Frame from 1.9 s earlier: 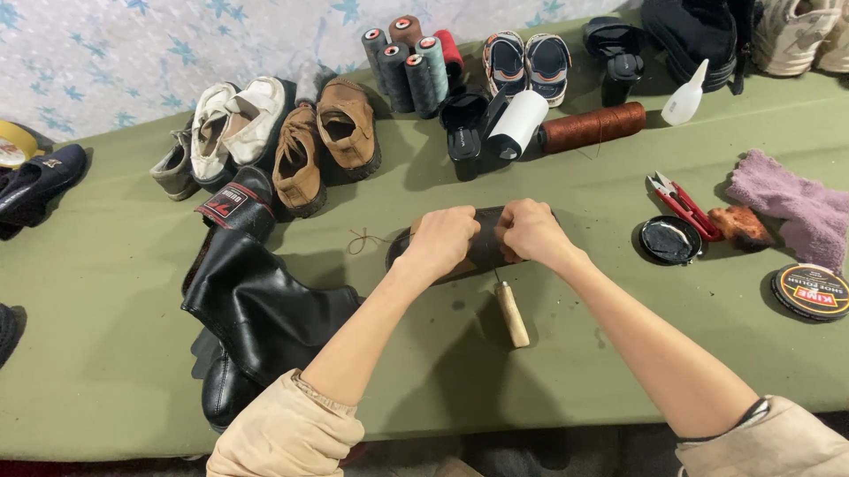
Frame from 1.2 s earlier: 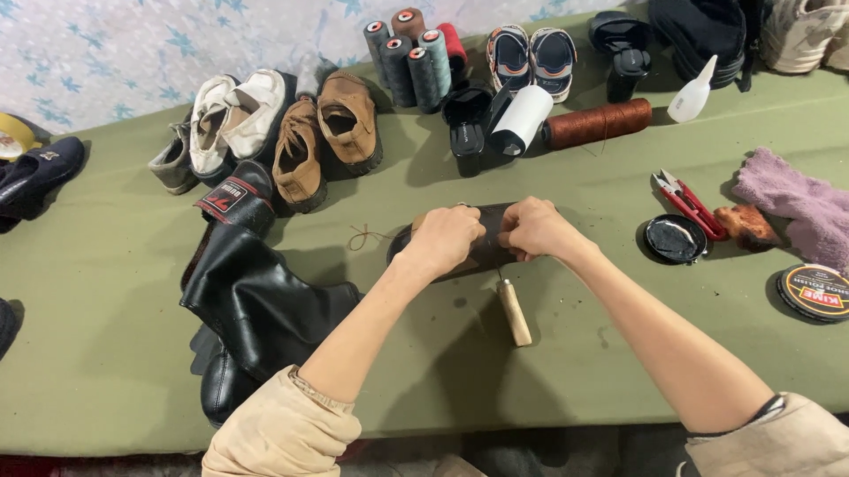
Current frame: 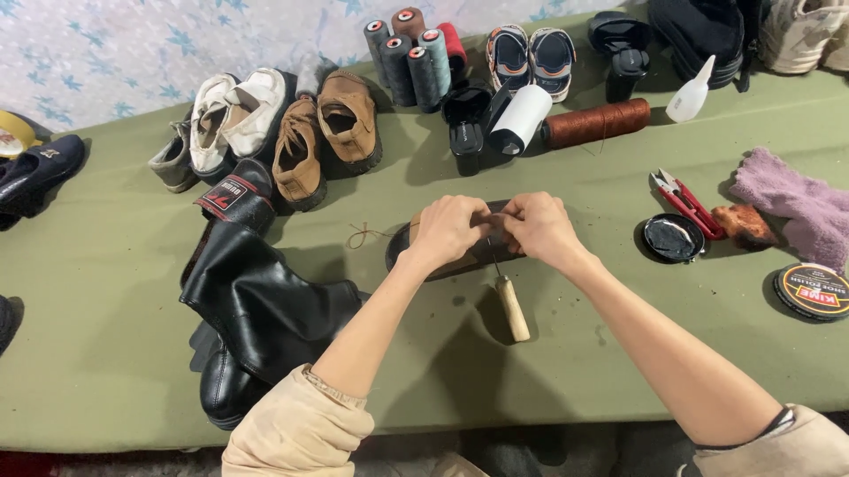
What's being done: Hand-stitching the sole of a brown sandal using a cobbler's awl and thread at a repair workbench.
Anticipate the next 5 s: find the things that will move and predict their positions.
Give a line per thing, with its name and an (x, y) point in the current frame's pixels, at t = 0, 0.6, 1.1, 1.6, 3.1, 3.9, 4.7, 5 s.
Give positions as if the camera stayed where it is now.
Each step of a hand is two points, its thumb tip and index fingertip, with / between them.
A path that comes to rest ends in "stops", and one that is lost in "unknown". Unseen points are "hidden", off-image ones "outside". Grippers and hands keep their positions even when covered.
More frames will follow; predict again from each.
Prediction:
right hand: (503, 219)/(501, 226) (513, 202)/(508, 219) (500, 246)/(498, 235) (500, 258)/(515, 239) (503, 303)/(525, 317) (497, 293)/(511, 283) (497, 281)/(493, 272) (506, 280)/(496, 268)

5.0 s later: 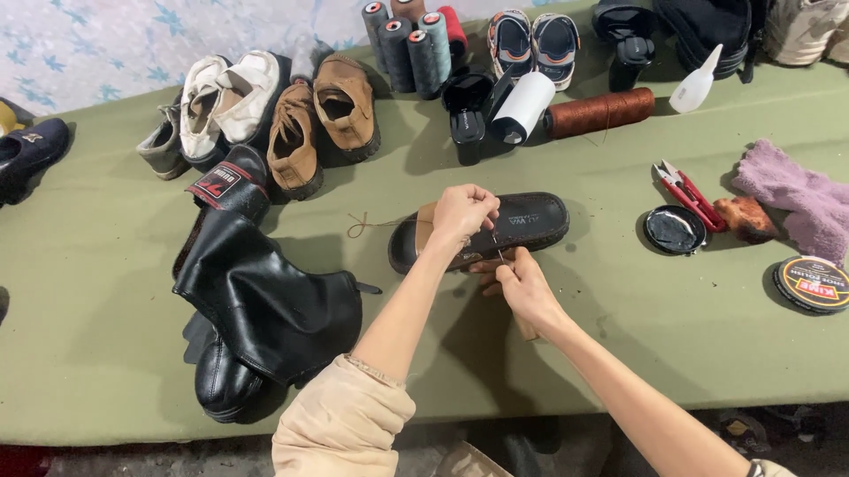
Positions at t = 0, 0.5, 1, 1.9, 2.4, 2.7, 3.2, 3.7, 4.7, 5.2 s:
wooden-handled awl: (516, 299) (515, 295) (522, 296) (527, 294) (524, 290) (522, 293) (534, 291) (520, 294) stops
left hand: (495, 202)/(495, 207) (495, 193)/(492, 198) (495, 196)/(492, 200) (494, 195)/(492, 198) (495, 193)/(492, 196) (495, 194)/(492, 197) (493, 192)/(492, 196) (491, 187)/(492, 191) (489, 185)/(493, 190) (483, 211)/(483, 218)
right hand: (503, 271)/(494, 258) (500, 253)/(498, 252) (505, 253)/(497, 254) (510, 265)/(497, 252) (504, 255)/(495, 250) (506, 252)/(496, 257) (513, 257)/(495, 256) (504, 257)/(500, 250) (494, 218)/(502, 213) (496, 211)/(502, 212)

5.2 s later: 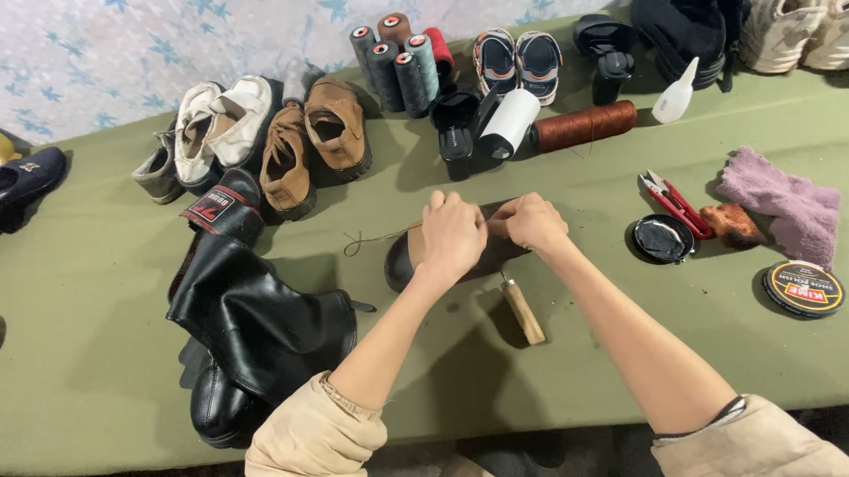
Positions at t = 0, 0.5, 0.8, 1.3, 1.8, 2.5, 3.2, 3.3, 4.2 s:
right hand: (489, 225)/(494, 225) (502, 218)/(500, 217) (497, 288)/(524, 288) (508, 306)/(528, 305) (504, 302)/(523, 313) (500, 305)/(520, 309) (501, 301)/(509, 271) (492, 294)/(507, 270) (498, 286)/(490, 268)

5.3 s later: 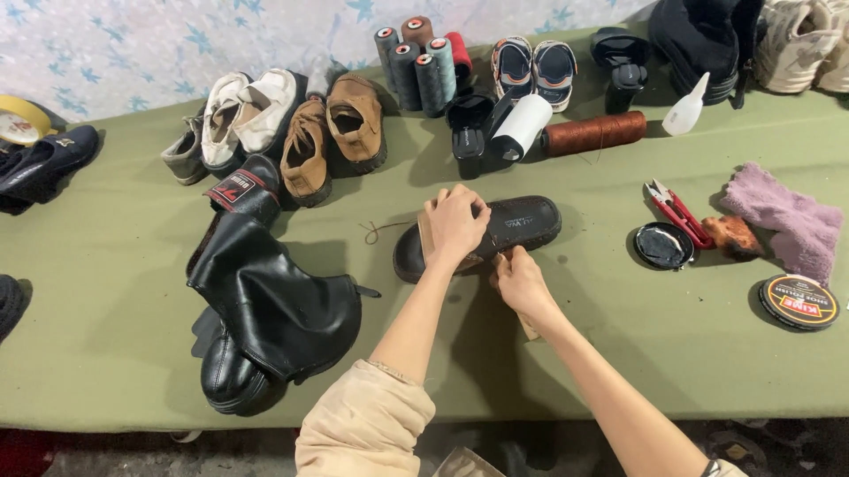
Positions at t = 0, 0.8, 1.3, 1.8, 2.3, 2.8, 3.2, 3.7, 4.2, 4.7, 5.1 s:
wooden-handled awl: (517, 302) (523, 303) (523, 312) (534, 292) (533, 287) (538, 285) (547, 285) (545, 308) (555, 312) (577, 326) (595, 336)
length of brown thread: (389, 227) (391, 226) (390, 226) (391, 224) (386, 226) (393, 223) (393, 223) (394, 223) (397, 222) (509, 269) (524, 272)
left hand: (486, 213)/(483, 215) (484, 211)/(482, 214) (481, 212)/(476, 214) (483, 210)/(478, 213) (473, 192)/(470, 204) (470, 205)/(472, 202) (470, 206)/(473, 201) (470, 205)/(473, 202) (467, 205)/(474, 192) (481, 204)/(479, 204) (488, 198)/(493, 199)
right hand: (501, 260)/(500, 268) (506, 264)/(495, 258) (505, 270)/(508, 229) (515, 244)/(515, 246) (510, 245)/(507, 249) (522, 243)/(517, 250) (527, 238)/(523, 249) (502, 285)/(507, 296) (510, 288)/(516, 299) (527, 292)/(537, 307) (553, 304)/(559, 314)

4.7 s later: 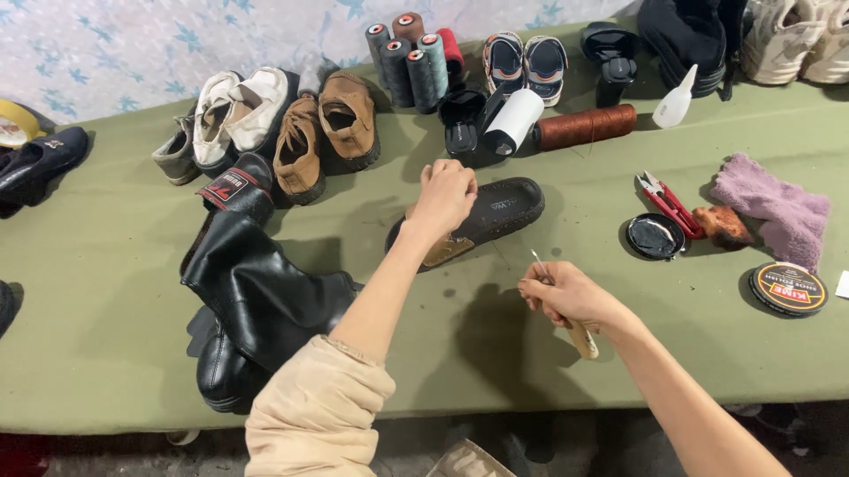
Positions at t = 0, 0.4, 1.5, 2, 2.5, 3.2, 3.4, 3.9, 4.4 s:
wooden-handled awl: (569, 317) (587, 326) (643, 312) (639, 320) (638, 319) (634, 319) (632, 316) (572, 332) (604, 322)
length of brown thread: (501, 262) (516, 265) (534, 256) (532, 259) (533, 258) (529, 260) (531, 262) (498, 265) (513, 278)
left hand: (473, 198)/(471, 198) (480, 192)/(485, 192) (438, 112)/(438, 110) (424, 107)/(425, 100) (417, 99)/(419, 93) (473, 174)/(468, 173) (477, 248)/(467, 235) (472, 239)/(469, 228) (473, 236)/(471, 225)
right hand: (519, 284)/(530, 298) (545, 296)/(551, 305) (585, 276)/(593, 292) (583, 284)/(592, 294) (583, 282)/(593, 293) (583, 284)/(588, 292) (583, 284)/(588, 293) (523, 320)/(525, 328) (547, 301)/(556, 314)

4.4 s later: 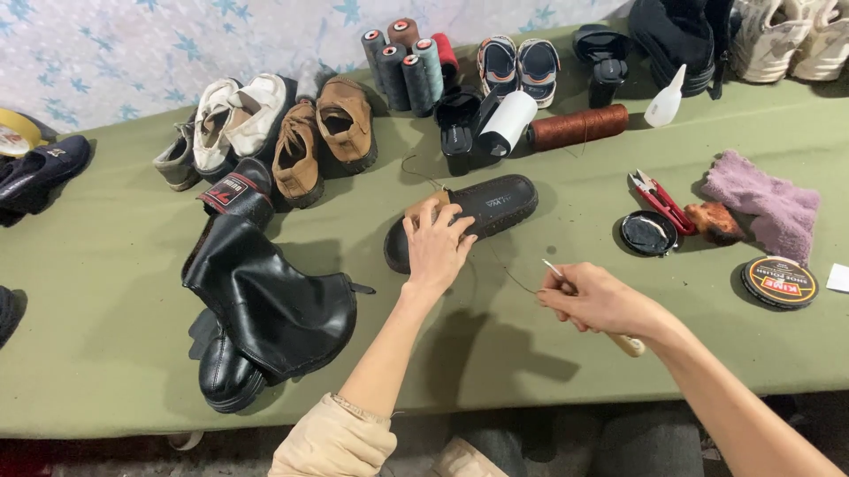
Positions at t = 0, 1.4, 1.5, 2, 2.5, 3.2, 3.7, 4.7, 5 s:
black slide sandal with brown strap: (460, 223) (472, 232) (473, 232) (474, 236) (478, 249) (467, 238) stops
wooden-handled awl: (601, 318) (665, 298) (675, 295) (673, 294) (696, 299) (704, 295) (716, 299) (548, 343) (550, 329)
length of brown thread: (511, 277) (562, 253) (558, 245) (560, 248) (563, 267) (562, 252) (548, 263) stops
left hand: (471, 236)/(469, 225) (471, 266)/(472, 233) (472, 265)/(472, 233) (475, 271)/(473, 237) (478, 283)/(471, 258) (473, 266)/(465, 243) (473, 257)/(468, 247) (466, 271)/(470, 240) (464, 264)/(472, 238)
right hand: (544, 299)/(553, 311) (613, 255)/(623, 275) (620, 253)/(637, 274) (623, 248)/(633, 271) (639, 260)/(655, 279) (646, 259)/(663, 277) (647, 265)/(671, 290) (523, 328)/(504, 313) (529, 306)/(507, 293)

